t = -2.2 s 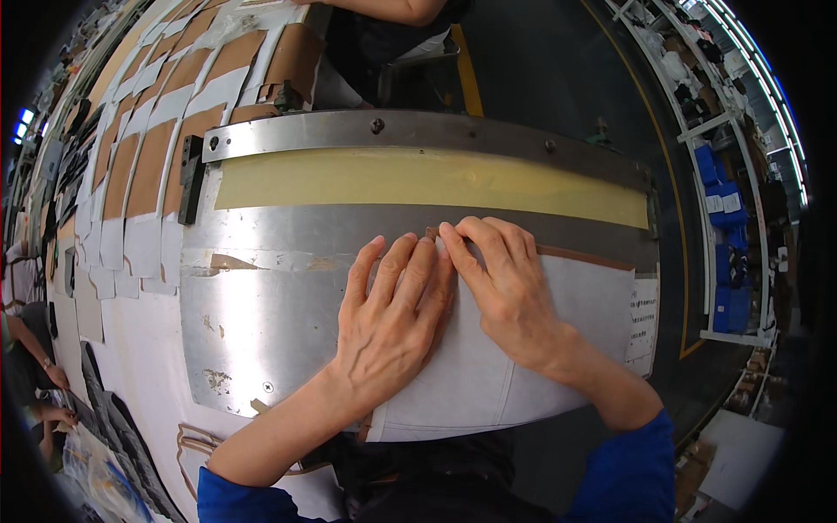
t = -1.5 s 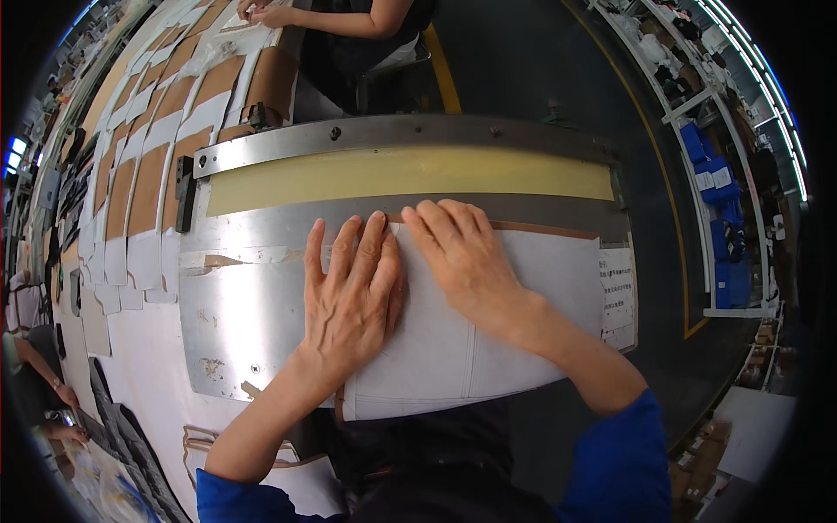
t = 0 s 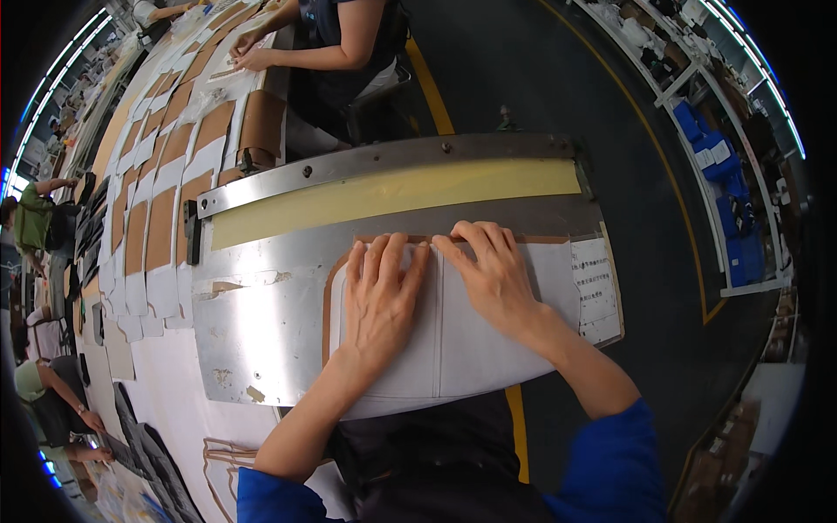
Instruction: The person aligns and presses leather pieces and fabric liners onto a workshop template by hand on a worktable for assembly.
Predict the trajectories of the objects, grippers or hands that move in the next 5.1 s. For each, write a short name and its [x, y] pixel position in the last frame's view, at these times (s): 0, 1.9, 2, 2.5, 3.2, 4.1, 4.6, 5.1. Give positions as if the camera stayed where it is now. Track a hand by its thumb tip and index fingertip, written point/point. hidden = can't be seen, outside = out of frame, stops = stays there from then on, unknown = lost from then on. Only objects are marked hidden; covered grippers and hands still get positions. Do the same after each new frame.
white-lined brown leather panel: [447, 320] [250, 388] [236, 392] [189, 403] [189, 360] [177, 357] stops
white-lined brown leather panel: hidden [293, 507] [293, 507] [293, 507] [293, 507] [294, 518] outside [394, 302]
left hand: [402, 279]/[422, 243] [299, 441]/[297, 395] [273, 449]/[270, 399] [173, 444]/[181, 442] [162, 412]/[158, 399] [251, 494]/[248, 499] outside [291, 248]/[280, 242]

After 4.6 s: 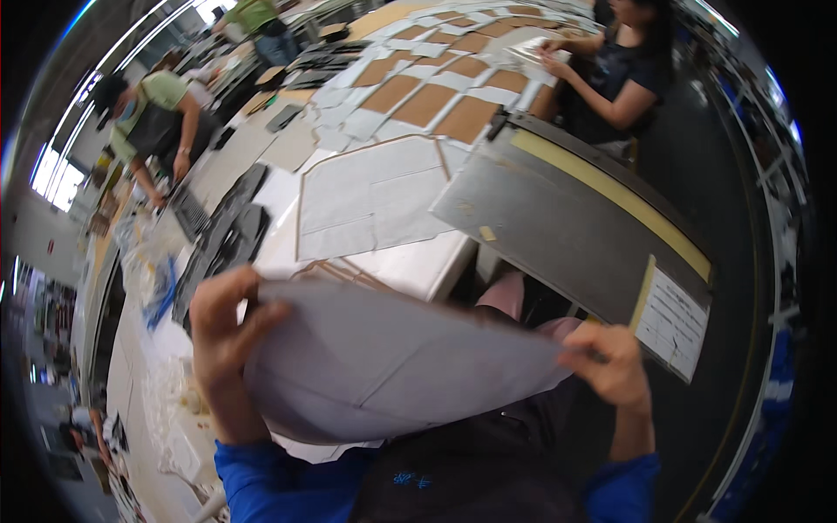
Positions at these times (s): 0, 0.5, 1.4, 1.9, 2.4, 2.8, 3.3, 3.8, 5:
white-lined brown leather panel: [392, 363] [594, 262] [598, 249] [598, 246] [598, 248] [602, 249] [613, 251] [592, 253] [600, 250]
left hand: [285, 304]/[276, 293] [560, 187]/[553, 179] [604, 205]/[608, 183] [604, 202]/[609, 180] [606, 201]/[611, 181] [604, 200]/[611, 180] [605, 201]/[609, 179] [593, 203]/[595, 184] [598, 228]/[599, 193]
right hand: [558, 362]/[562, 348] [675, 225]/[680, 223] [608, 208]/[616, 188] [607, 204]/[617, 186] [621, 221]/[637, 201] [627, 228]/[644, 211] [621, 225]/[639, 210] [631, 232]/[643, 213] [613, 246]/[632, 219]

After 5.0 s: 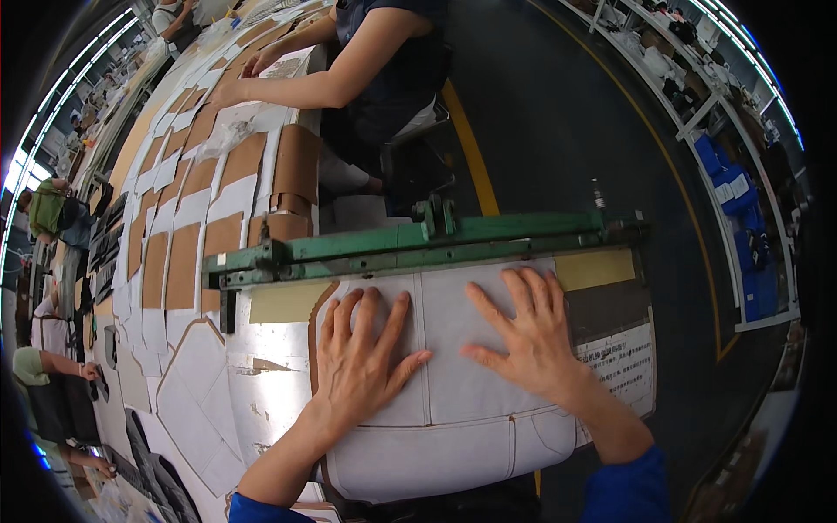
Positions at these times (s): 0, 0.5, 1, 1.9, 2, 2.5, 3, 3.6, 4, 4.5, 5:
white-lined brown leather panel: [445, 386] [447, 382] [452, 387] [446, 428] [444, 429] [437, 427] [438, 428] [437, 434] stops
left hand: [427, 354]/[402, 298] [421, 343]/[403, 291] [417, 338]/[401, 293] [403, 378]/[438, 339] [402, 377]/[436, 336] [354, 363]/[366, 339] [362, 369]/[372, 348] [377, 352]/[354, 329] [376, 356]/[368, 339] [372, 356]/[363, 320] [388, 376]/[392, 359]
right hand: [464, 350]/[474, 290] [465, 342]/[473, 282] [466, 342]/[476, 283] [463, 372]/[453, 345] [467, 371]/[455, 345] [452, 368]/[442, 345] [386, 344]/[392, 334] [397, 341]/[392, 335] [393, 352]/[388, 342] [396, 331]/[400, 337] [410, 339]/[417, 338]

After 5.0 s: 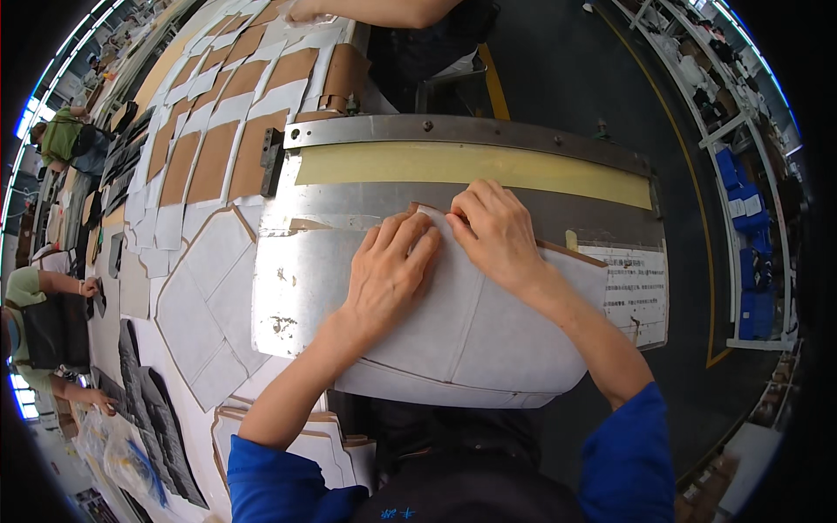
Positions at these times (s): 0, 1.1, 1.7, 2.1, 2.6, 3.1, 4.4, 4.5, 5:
left hand: [427, 251]/[437, 227] [412, 257]/[420, 229] [412, 259]/[417, 221] [404, 259]/[412, 225] [392, 256]/[420, 206] [397, 256]/[426, 209] [430, 264]/[466, 225] [430, 267]/[467, 229] [418, 274]/[459, 240]
right hand: [452, 220]/[461, 217] [473, 221]/[473, 213] [433, 217]/[426, 208] [435, 225]/[419, 211] [463, 230]/[459, 222] [479, 235]/[477, 225] [496, 251]/[494, 229] [495, 249]/[493, 229] [490, 252]/[486, 231]

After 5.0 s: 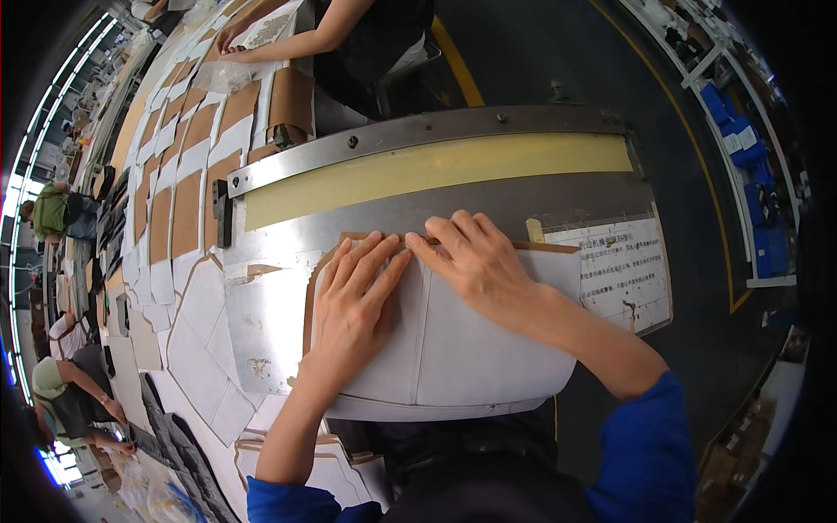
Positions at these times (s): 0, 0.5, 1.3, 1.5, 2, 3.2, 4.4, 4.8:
white-lined brown leather panel: [438, 329] [432, 322] [213, 449] [129, 228] [468, 284] [466, 276] [472, 265] [465, 266]
left hand: [372, 296]/[403, 255] [370, 255]/[370, 220] [50, 292]/[43, 253] [527, 72]/[568, 58] [456, 247]/[447, 203] [412, 203]/[393, 159] [430, 196]/[410, 153] [404, 199]/[384, 161]
right hand: [442, 259]/[430, 239] outside [229, 390]/[274, 363] [449, 313]/[440, 296] [455, 478]/[447, 472] [463, 213]/[462, 167] [487, 194]/[490, 147] [486, 197]/[497, 155]

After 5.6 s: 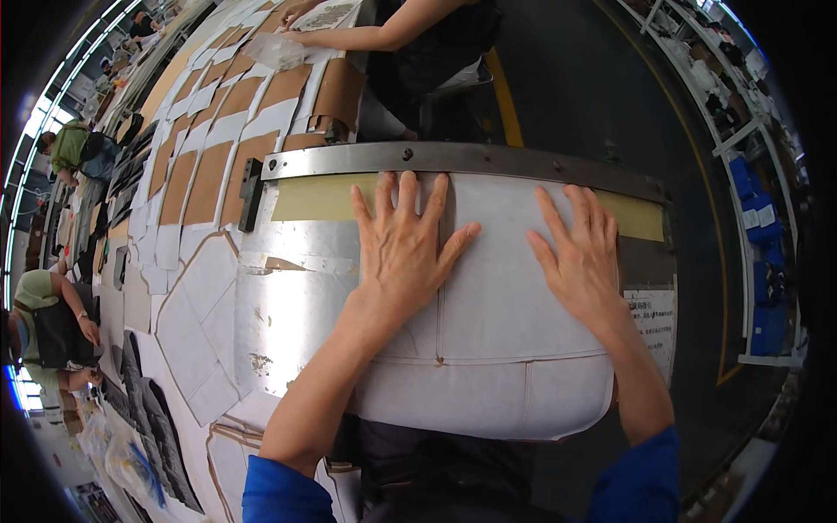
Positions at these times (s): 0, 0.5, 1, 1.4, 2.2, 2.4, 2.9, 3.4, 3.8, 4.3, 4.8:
white-lined brown leather panel: [487, 311] [492, 314] [495, 307] [493, 306] [495, 316] [494, 316] [487, 320] [486, 338] stops
left hand: [471, 228]/[438, 181] [461, 236]/[441, 186] [460, 243]/[448, 197] [452, 254]/[447, 204] [453, 243]/[446, 200] [434, 262]/[434, 222] [408, 368]/[414, 341] [371, 282]/[377, 256] [371, 270]/[379, 241] [368, 272]/[381, 230] [376, 273]/[396, 228]
right hand: [532, 237]/[544, 194] [517, 263]/[536, 203] [515, 261]/[533, 206] [513, 269]/[529, 218] [518, 257]/[532, 209] [519, 288]/[533, 242] [496, 291]/[505, 258] [435, 251]/[417, 224] [413, 248]/[394, 228] [420, 244]/[417, 230] [422, 261]/[413, 244]

